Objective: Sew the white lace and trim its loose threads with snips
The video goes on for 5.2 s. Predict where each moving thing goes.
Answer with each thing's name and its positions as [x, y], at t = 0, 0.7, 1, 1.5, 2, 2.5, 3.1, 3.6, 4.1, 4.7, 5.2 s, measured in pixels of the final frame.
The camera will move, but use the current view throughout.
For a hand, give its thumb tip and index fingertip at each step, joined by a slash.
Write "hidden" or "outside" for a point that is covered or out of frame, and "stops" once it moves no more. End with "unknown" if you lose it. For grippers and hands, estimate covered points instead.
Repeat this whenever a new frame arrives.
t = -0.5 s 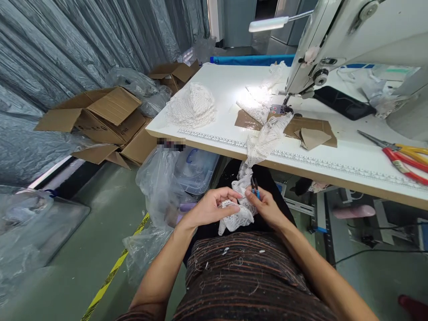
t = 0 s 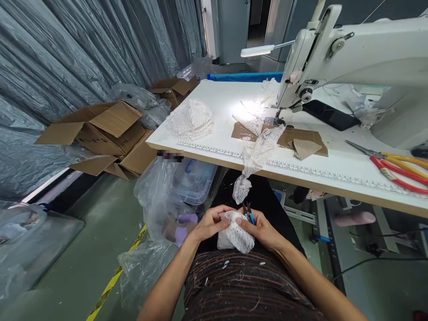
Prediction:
blue thread snips: [249, 215] [252, 215] [266, 182] [265, 191] [264, 195] [248, 188] [246, 185] [274, 204] [248, 217] [247, 220] [235, 210]
white lace piece: [235, 232] [224, 224] [226, 217] [224, 221] [224, 221] [224, 221] [224, 221] hidden hidden hidden hidden
white lace piece: [241, 189] [241, 189] [241, 189] [246, 194] [244, 196] [233, 202] [231, 201] [223, 227] stops
white lace piece: [256, 155] [256, 155] [256, 155] [256, 155] [256, 155] [256, 155] [256, 155] [251, 164] [229, 231] [233, 233] [226, 227]
left hand: [231, 220]/[235, 212] [227, 220]/[231, 206] [230, 200]/[231, 190] [252, 190]/[249, 185] [246, 190]/[246, 182] [245, 189]/[243, 191] [243, 189]/[241, 194] [244, 184]/[233, 195] [240, 239]/[235, 248] [238, 220]/[236, 223] [232, 218]/[232, 220]
right hand: [237, 221]/[235, 221] [240, 217]/[234, 213] [256, 178]/[253, 181] [254, 192]/[253, 192] [251, 196]/[249, 199] [252, 187]/[249, 199] [245, 187]/[248, 198] [262, 203]/[259, 206] [234, 221]/[235, 227] [238, 222]/[236, 228] [233, 210]/[239, 225]

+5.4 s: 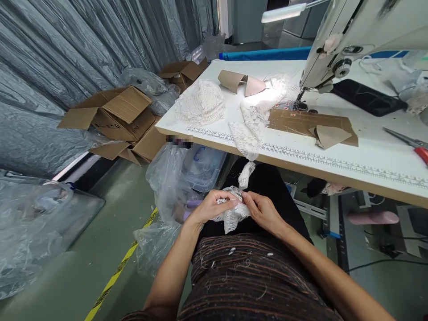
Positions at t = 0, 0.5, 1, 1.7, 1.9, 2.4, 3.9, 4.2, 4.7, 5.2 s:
blue thread snips: [243, 195] [246, 199] [281, 191] [252, 194] [251, 199] [256, 203] [261, 200] [252, 199] stops
white lace piece: [233, 212] [232, 211] [270, 203] [233, 201] [233, 211] [230, 213] [231, 210] [226, 210] stops
left hand: [240, 204]/[241, 207] [244, 204]/[241, 208] [227, 204]/[224, 183] [240, 207]/[239, 206] [242, 209]/[235, 207] [232, 212]/[229, 206] [230, 201]/[225, 185] [228, 201]/[224, 187] [227, 203]/[225, 200] [226, 204]/[223, 204]
right hand: [243, 196]/[244, 209] [242, 202]/[243, 208] [271, 197]/[268, 199] [240, 197]/[237, 199] [241, 202]/[233, 206] [244, 210]/[237, 200] [249, 202]/[244, 201] [241, 204]/[242, 206] stops

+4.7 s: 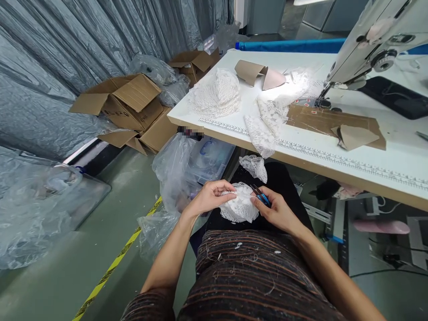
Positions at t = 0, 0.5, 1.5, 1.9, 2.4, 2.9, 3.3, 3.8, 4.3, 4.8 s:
blue thread snips: [261, 196] [261, 197] [267, 198] [276, 171] [280, 189] [262, 177] [260, 176] [279, 164] [283, 198] [272, 188]
white lace piece: [254, 167] [254, 167] [254, 167] [256, 162] [254, 188] [251, 191] [247, 192] [245, 194] [234, 207] [234, 207]
white lace piece: [261, 136] [261, 136] [261, 136] [261, 136] [261, 136] [261, 136] [261, 136] [265, 137] [265, 201] [262, 195]
left hand: [238, 198]/[235, 195] [237, 199]/[233, 198] [241, 194]/[242, 182] [255, 166]/[252, 156] [263, 179]/[254, 182] [260, 179]/[258, 180] [259, 177]/[257, 181] [256, 177]/[254, 181] [259, 177]/[262, 174] [265, 188]/[260, 191]
right hand: [251, 199]/[253, 203] [249, 200]/[252, 205] [257, 200]/[257, 202] [264, 172]/[267, 166] [263, 189]/[261, 191] [268, 175]/[264, 191] [264, 176]/[259, 186] [267, 163]/[265, 164] [270, 199]/[268, 206] [275, 190]/[270, 201]

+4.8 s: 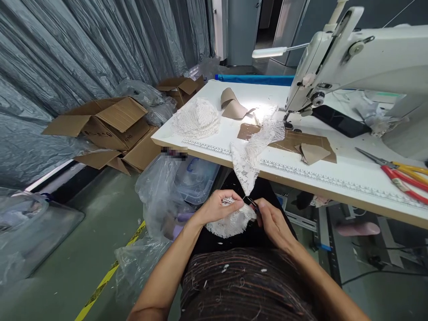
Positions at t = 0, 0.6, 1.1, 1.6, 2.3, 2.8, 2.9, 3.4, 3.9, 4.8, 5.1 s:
blue thread snips: [253, 203] [248, 199] [252, 205] [255, 208] [268, 195] [252, 207] [252, 206] [252, 212] [252, 208] [269, 217] [270, 221]
white lace piece: [237, 214] [232, 217] [230, 220] [230, 221] [257, 209] [238, 223] [237, 224] [241, 229] [238, 224] [229, 227] [229, 227]
white lace piece: [245, 165] [245, 165] [245, 165] [245, 165] [245, 165] [245, 165] [245, 165] [245, 165] [245, 165] [247, 199] [252, 223]
left hand: [245, 205]/[242, 207] [243, 208]/[241, 210] [243, 210]/[241, 213] [245, 209]/[243, 211] [241, 223]/[243, 206] [242, 215]/[238, 202] [241, 216]/[238, 202] [236, 228]/[240, 204] [234, 225]/[240, 202] [224, 185]/[227, 180] [251, 191]/[260, 193]
right hand: [256, 206]/[253, 217] [247, 203]/[242, 204] [258, 203]/[252, 217] [246, 211]/[245, 214] [258, 198]/[255, 201] [244, 210]/[240, 212] [243, 210]/[239, 214] [243, 217]/[240, 219] [240, 210]/[237, 213] [256, 214]/[257, 216] [259, 218]/[260, 220]

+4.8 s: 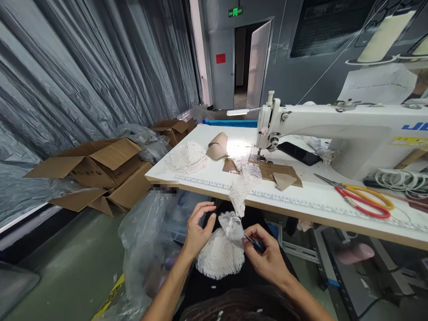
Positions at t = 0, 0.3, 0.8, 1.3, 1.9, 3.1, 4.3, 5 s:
blue thread snips: [256, 244] [258, 248] [247, 228] [242, 228] [254, 214] [243, 218] [235, 223] [261, 223]
white lace piece: [231, 226] [238, 249] [229, 236] [223, 242] [216, 251] stops
white lace piece: [239, 193] [239, 193] [239, 193] [239, 193] [237, 193] [222, 229] [222, 239] [242, 232]
left hand: [214, 215]/[216, 210] [238, 220]/[247, 220] [240, 232]/[241, 233] [239, 231]/[241, 235] [243, 195]/[235, 186] [237, 219]/[238, 221] [235, 226]/[234, 232] [228, 239]/[229, 224]
right hand: [245, 243]/[246, 245] [248, 247]/[249, 249] [252, 226]/[248, 240] [243, 226]/[244, 240] [245, 211]/[242, 209] [248, 217]/[246, 229] [237, 225]/[240, 237] [252, 225]/[252, 229]

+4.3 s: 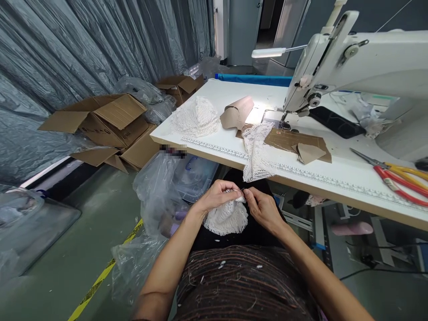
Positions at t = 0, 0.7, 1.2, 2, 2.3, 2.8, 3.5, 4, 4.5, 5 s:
blue thread snips: [243, 192] [271, 195] [243, 197] [255, 207] [271, 215] [257, 187] [247, 181] [239, 181] [248, 185] [250, 166]
white lace piece: [231, 206] [252, 201] [230, 216] [227, 220] [227, 220] [227, 220] [227, 220] [227, 220] hidden hidden
white lace piece: [258, 159] [258, 159] [258, 159] [258, 159] [259, 169] [238, 194] [235, 191] [230, 192] [228, 195] [224, 214]
white lace piece: hidden hidden hidden [252, 151] [252, 151] [252, 151] [252, 151] [252, 151] [252, 151] [243, 149]
beige and pink fabric piece: [237, 113] [237, 113] [237, 113] [237, 113] [237, 113] [237, 113] [237, 113] [237, 113] [237, 113] [234, 123]
left hand: [244, 195]/[242, 200] [233, 205]/[235, 192] [238, 202]/[236, 192] [241, 188]/[241, 183] [249, 181]/[248, 186] [250, 207]/[250, 204] [239, 185]/[236, 178] [234, 184]/[236, 184] [236, 180]/[236, 180] [229, 148]/[231, 142]
right hand: [246, 194]/[247, 205] [262, 196]/[260, 199] [238, 200]/[231, 204] [247, 205]/[242, 205] [258, 209]/[252, 211] [245, 185]/[249, 198] [250, 180]/[245, 190] [241, 179]/[241, 189] [240, 184]/[240, 183] [243, 165]/[241, 166]

